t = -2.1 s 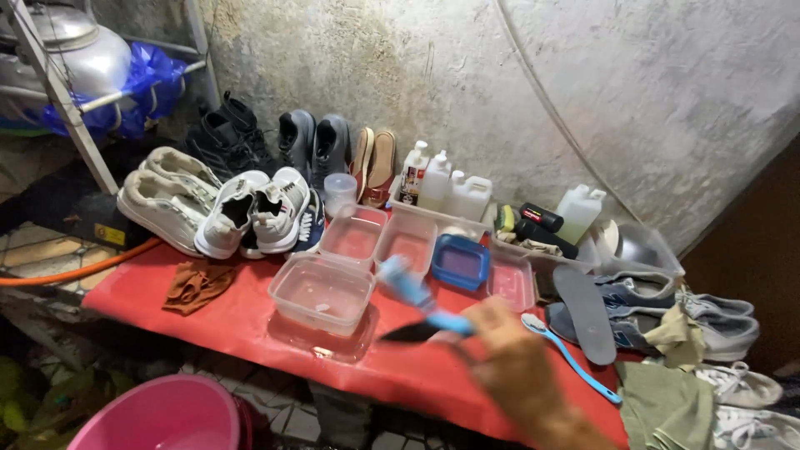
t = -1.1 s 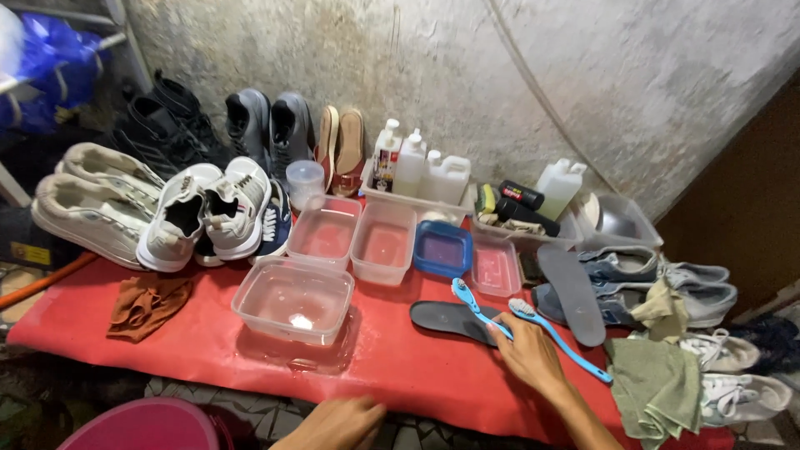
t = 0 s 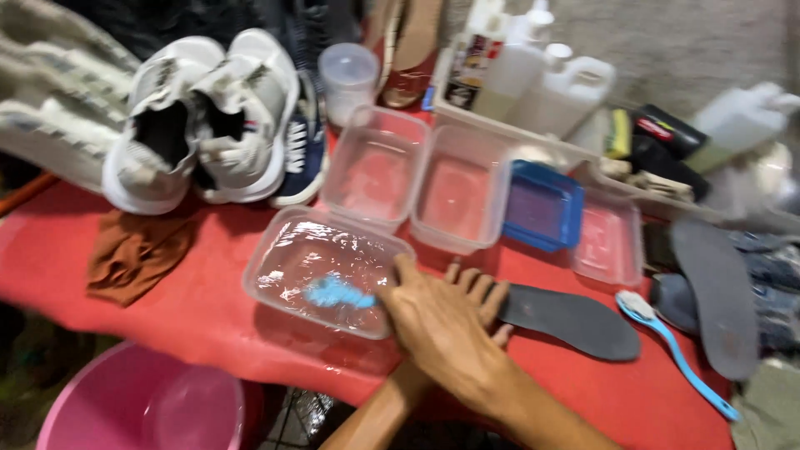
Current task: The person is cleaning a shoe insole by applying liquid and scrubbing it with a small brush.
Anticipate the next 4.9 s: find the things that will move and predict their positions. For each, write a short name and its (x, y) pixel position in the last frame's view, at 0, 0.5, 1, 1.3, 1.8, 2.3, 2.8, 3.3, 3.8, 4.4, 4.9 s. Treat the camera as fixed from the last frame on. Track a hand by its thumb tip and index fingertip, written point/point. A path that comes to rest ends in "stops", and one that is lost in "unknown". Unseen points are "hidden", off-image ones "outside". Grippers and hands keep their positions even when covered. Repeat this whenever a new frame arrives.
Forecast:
small light-blue scrubbing brush: (360, 299) (398, 282) (403, 300) (403, 261) (380, 194) (393, 168) (555, 353) (509, 352) (509, 357) (546, 352) (523, 375)
dark grey shoe insole: (550, 315) (546, 314) (546, 319) (563, 323) (559, 321) (560, 325) (518, 349) (543, 344) (540, 351) (521, 352) (539, 351)
left hand: (538, 349)/(544, 304) (541, 342)/(540, 325) (492, 299)/(485, 304) (506, 327)/(505, 316) (504, 345)/(493, 336) (509, 351)/(499, 331) (490, 376)/(480, 319) (491, 380)/(485, 323) (489, 379)/(478, 312) (483, 383)/(477, 319) (490, 380)/(477, 323)
right hand: (471, 309)/(489, 273) (430, 309)/(422, 295) (449, 325)/(436, 310) (436, 290)/(431, 271) (416, 189)/(415, 207) (424, 197)/(414, 178) (576, 393)/(563, 356) (535, 385)/(526, 364) (553, 386)/(530, 349) (557, 386)/(541, 368) (552, 405)/(537, 380)

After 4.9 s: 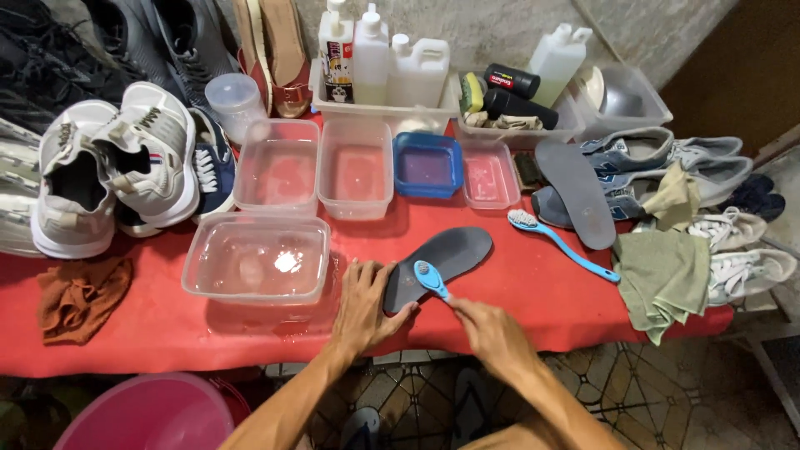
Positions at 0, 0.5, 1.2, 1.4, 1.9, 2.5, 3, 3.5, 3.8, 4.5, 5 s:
small light-blue scrubbing brush: (441, 291) (469, 277) (459, 272) (453, 282) (479, 259) (473, 265) (496, 257) (463, 253) (453, 249) (463, 271) (449, 297)
dark grey shoe insole: (440, 264) (434, 263) (425, 266) (422, 272) (431, 266) stops
right hand: (466, 304)/(454, 292) (493, 306)/(477, 276) (476, 305)/(459, 268) (470, 300)/(463, 272) (489, 296)/(475, 261) (491, 299)/(477, 265) (507, 296)/(491, 256) (477, 284)/(461, 255) (469, 286)/(446, 252) (491, 302)/(471, 266) (462, 327)/(450, 294)

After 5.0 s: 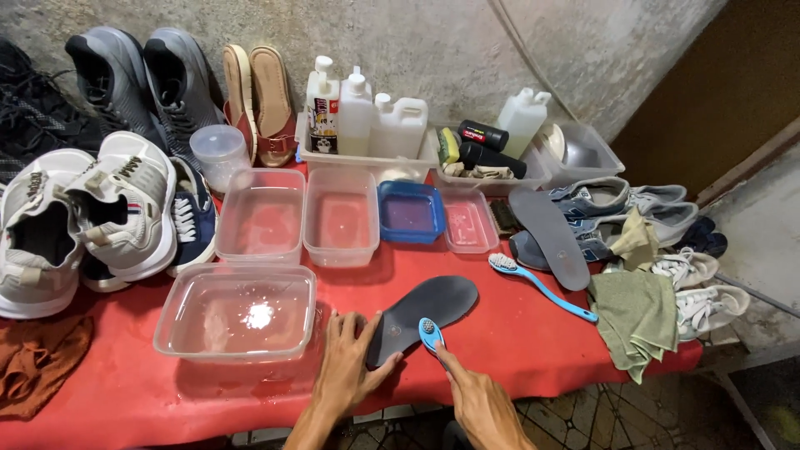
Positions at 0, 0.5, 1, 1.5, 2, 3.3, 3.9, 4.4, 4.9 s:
small light-blue scrubbing brush: (438, 346) (434, 344) (377, 288) (268, 233) (353, 262) (402, 327) (413, 325) (428, 332) (439, 337)
dark grey shoe insole: (419, 314) (419, 312) (396, 328) (425, 300) (396, 328) (418, 309) (423, 311) (412, 316) (415, 316)
left hand: (398, 353)/(378, 311) (397, 353)/(378, 310) (401, 352)/(379, 313) (400, 355)/(374, 324) (391, 362)/(370, 304) (383, 362)/(363, 296) (382, 363)/(365, 297) (384, 362)/(367, 299) (383, 363)/(370, 301)
right hand: (452, 378)/(438, 343) (454, 386)/(436, 343) (384, 308)/(378, 285) (290, 224)/(298, 238) (369, 279)/(348, 244) (424, 362)/(395, 333) (432, 359)/(405, 328) (438, 363)/(420, 333) (449, 373)/(430, 338)

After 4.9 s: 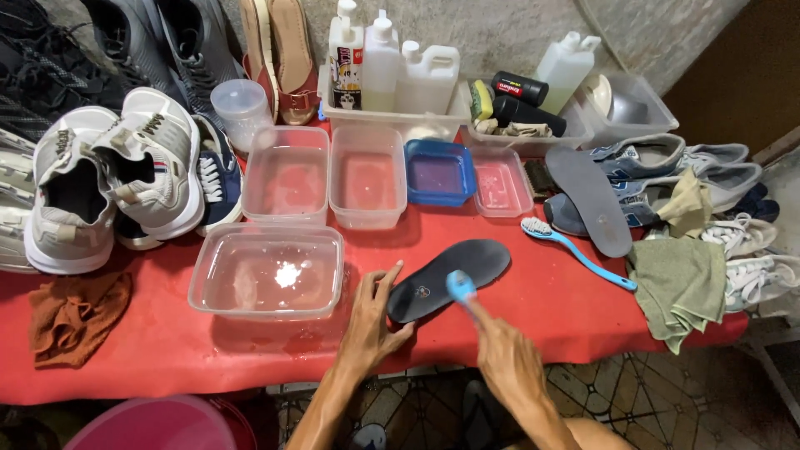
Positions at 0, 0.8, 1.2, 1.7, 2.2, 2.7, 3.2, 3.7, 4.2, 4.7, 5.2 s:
small light-blue scrubbing brush: (468, 299) (483, 279) (488, 259) (482, 260) (470, 252) (466, 292) (485, 302) (492, 270) (522, 256) (439, 302) (465, 271)
right hand: (478, 335)/(458, 299) (496, 301)/(477, 272) (505, 291)/(490, 258) (493, 288)/(474, 257) (486, 289)/(453, 254) (489, 309)/(472, 277) (524, 320)/(490, 286) (517, 302)/(492, 269) (527, 288)/(507, 266) (470, 320)/(445, 303) (482, 306)/(456, 273)

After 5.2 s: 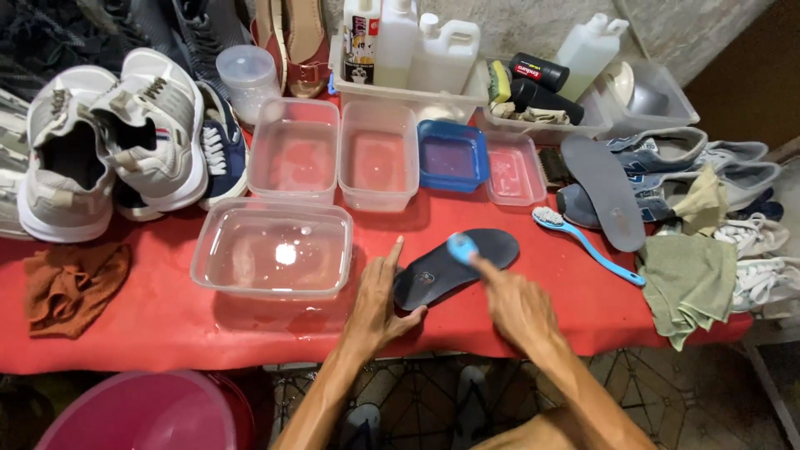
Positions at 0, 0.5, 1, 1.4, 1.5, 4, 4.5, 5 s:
small light-blue scrubbing brush: (472, 257) (420, 292) (471, 262) (455, 301) (520, 267) (439, 245) (464, 266) (475, 274)
right hand: (489, 293)/(463, 260) (469, 309)/(430, 275) (488, 307)/(463, 273) (482, 320)/(467, 289) (514, 298)/(505, 267) (450, 262)/(436, 221) (470, 311)/(451, 275) (475, 310)/(465, 275)

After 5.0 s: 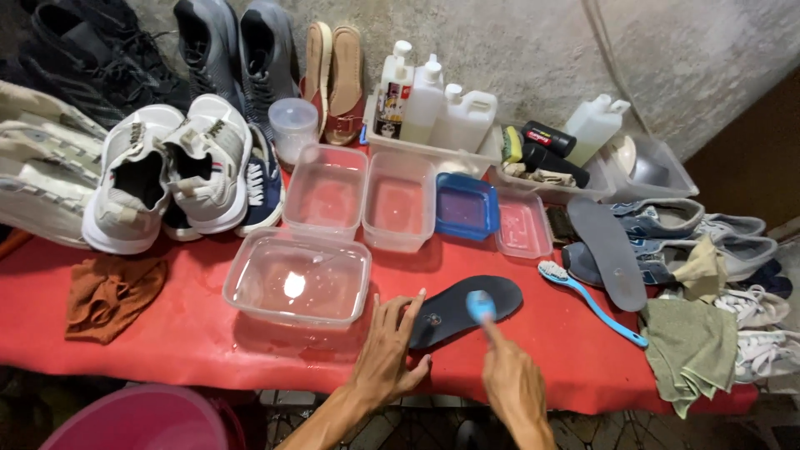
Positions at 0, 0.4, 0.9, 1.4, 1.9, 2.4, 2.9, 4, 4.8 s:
small light-blue scrubbing brush: (486, 319) (479, 332) (549, 314) (499, 312) (475, 307) (436, 312) (486, 295) (508, 291) (477, 292)
left hand: (427, 353)/(422, 290) (441, 342)/(438, 290) (434, 334)/(423, 285) (438, 342)/(428, 289) (435, 347)/(428, 293) (435, 350)/(425, 289) (436, 348)/(423, 285) stops
right hand: (485, 355)/(476, 320) (502, 359)/(488, 323) (551, 342)/(545, 310) (514, 333)/(500, 290) (500, 323)/(484, 294) (470, 329)/(449, 295) (502, 327)/(480, 289) (505, 313)/(494, 287) (484, 316)/(471, 292)

